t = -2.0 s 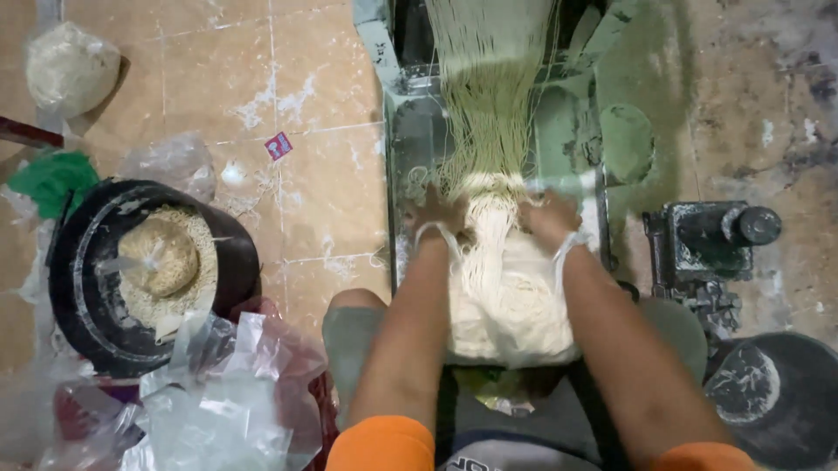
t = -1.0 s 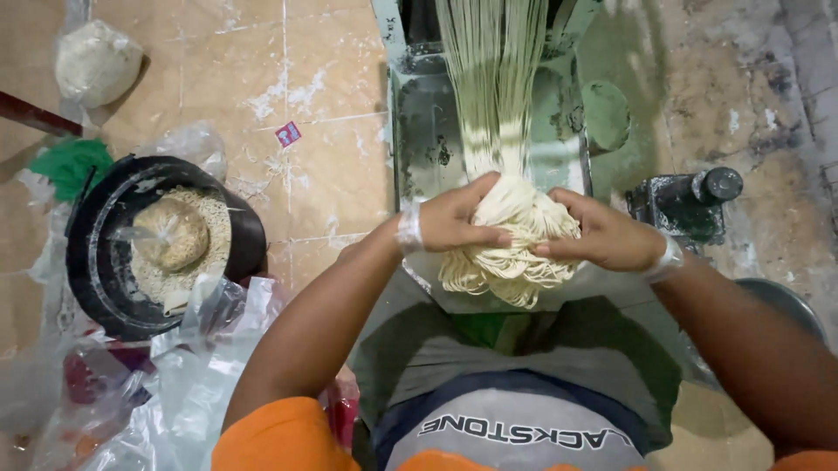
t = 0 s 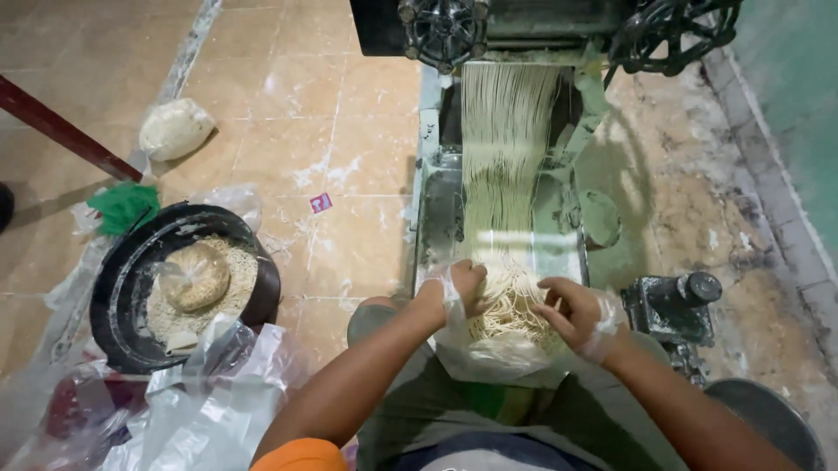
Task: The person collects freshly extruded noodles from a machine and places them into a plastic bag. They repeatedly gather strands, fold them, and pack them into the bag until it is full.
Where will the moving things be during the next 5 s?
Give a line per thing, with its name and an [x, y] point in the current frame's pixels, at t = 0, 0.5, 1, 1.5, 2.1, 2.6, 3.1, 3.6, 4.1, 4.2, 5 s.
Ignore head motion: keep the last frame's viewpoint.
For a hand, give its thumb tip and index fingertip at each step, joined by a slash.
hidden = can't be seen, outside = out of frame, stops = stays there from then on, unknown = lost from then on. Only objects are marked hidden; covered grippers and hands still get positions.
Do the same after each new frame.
clear plastic bag of noodles: [508, 340] [502, 345] [505, 336] [515, 333] [496, 326] [495, 339] [532, 343] outside outside outside outside
bunch of fresh noodle strands: [508, 298] [500, 306] [508, 264] [479, 276] [477, 289] [468, 261] [512, 249] [681, 406] [739, 420] [728, 419] [731, 429]
left hand: [487, 308]/[477, 286] [490, 348]/[495, 336] [491, 229]/[513, 246] [482, 284]/[482, 280] [460, 293]/[451, 280] [477, 301]/[474, 281] [549, 293]/[559, 262] [690, 447]/[687, 413] [660, 434]/[652, 424] [661, 435]/[653, 427] [695, 459]/[692, 448]
right hand: [533, 313]/[536, 287] [477, 294]/[521, 270] [496, 266]/[511, 231] [560, 333]/[543, 296] [544, 384]/[514, 341] [478, 312]/[476, 314] [598, 332]/[607, 333] outside outside outside outside

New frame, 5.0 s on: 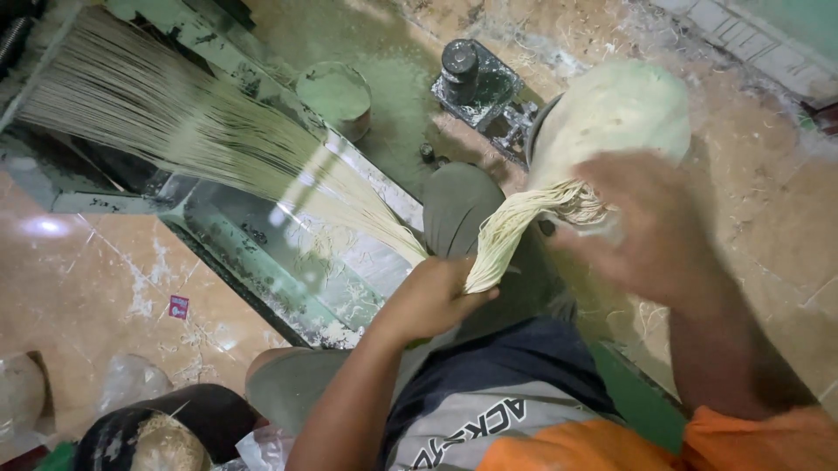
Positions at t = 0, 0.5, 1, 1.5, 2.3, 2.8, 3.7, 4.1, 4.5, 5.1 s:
bunch of fresh noodle strands: [504, 233] [518, 264] [526, 242] [555, 190] [545, 198] [521, 197] [523, 195] [587, 155] [562, 161] [549, 168]
left hand: [493, 293]/[493, 278] [481, 304]/[472, 298] [431, 331]/[427, 324] [527, 250]/[533, 231] [404, 288]/[415, 279] [488, 243]/[492, 219] [357, 253]/[357, 254] [448, 216]/[447, 213] [477, 201]/[485, 199] [494, 205]/[492, 185]
right hand: [563, 240]/[569, 176] [559, 253]/[537, 228] [640, 170]/[632, 161] [601, 164]/[604, 121] [682, 137]/[670, 116] [546, 220]/[539, 150] [648, 171]/[638, 154] [713, 114]/[716, 77] [635, 130]/[654, 62] [509, 217]/[465, 161]

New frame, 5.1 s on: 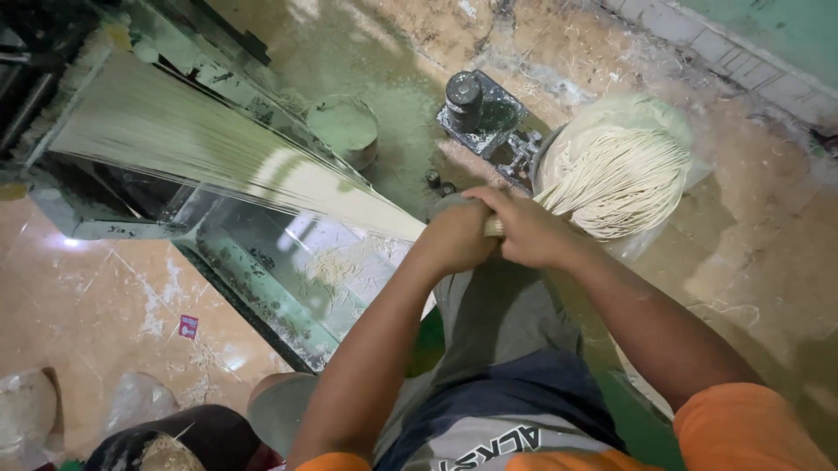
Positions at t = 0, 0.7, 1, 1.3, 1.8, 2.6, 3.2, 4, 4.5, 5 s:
clear plastic bag of noodles: [618, 170] [618, 170] [618, 170] [618, 170] [618, 170] [618, 170] [646, 173] [714, 139] [658, 174] [676, 145]
bunch of fresh noodle strands: [550, 203] [527, 198] [584, 181] [573, 182] [579, 187] [577, 200] [664, 173] [594, 184] [541, 181] [646, 216]
left hand: [495, 239]/[494, 219] [395, 243]/[392, 229] [453, 205]/[453, 201] [473, 205]/[478, 194] [495, 224]/[493, 221] [413, 181]/[412, 189] [647, 221]/[643, 121] [609, 218]/[581, 162] [585, 212]/[570, 139] [629, 230]/[659, 171]
right hand: [511, 250]/[467, 196] [620, 189]/[611, 162] [681, 172]/[684, 140] [654, 170]/[681, 116] [491, 228]/[478, 179] [470, 207]/[472, 220] [696, 173]/[703, 167] [667, 224]/[683, 179] [682, 152]/[677, 141] [720, 114]/[699, 127]

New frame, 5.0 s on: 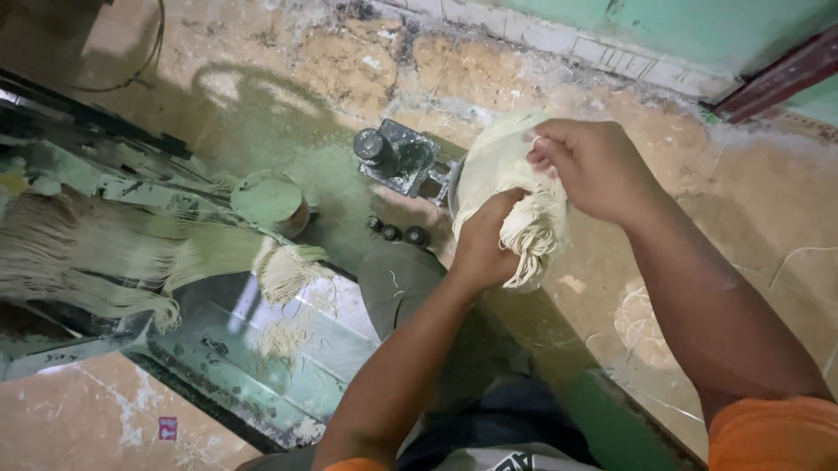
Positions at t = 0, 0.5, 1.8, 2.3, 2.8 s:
clear plastic bag of noodles: [511, 177] [518, 182] [499, 216] [377, 317] outside
bunch of fresh noodle strands: [530, 233] [536, 212] [516, 221] [374, 286] outside
left hand: [522, 249]/[528, 192] [547, 210]/[529, 206] [497, 310]/[500, 319] [164, 395]/[134, 451] outside
right hand: [540, 142]/[531, 155] [547, 186]/[552, 172] [522, 133]/[539, 148] outside [227, 346]/[249, 355]

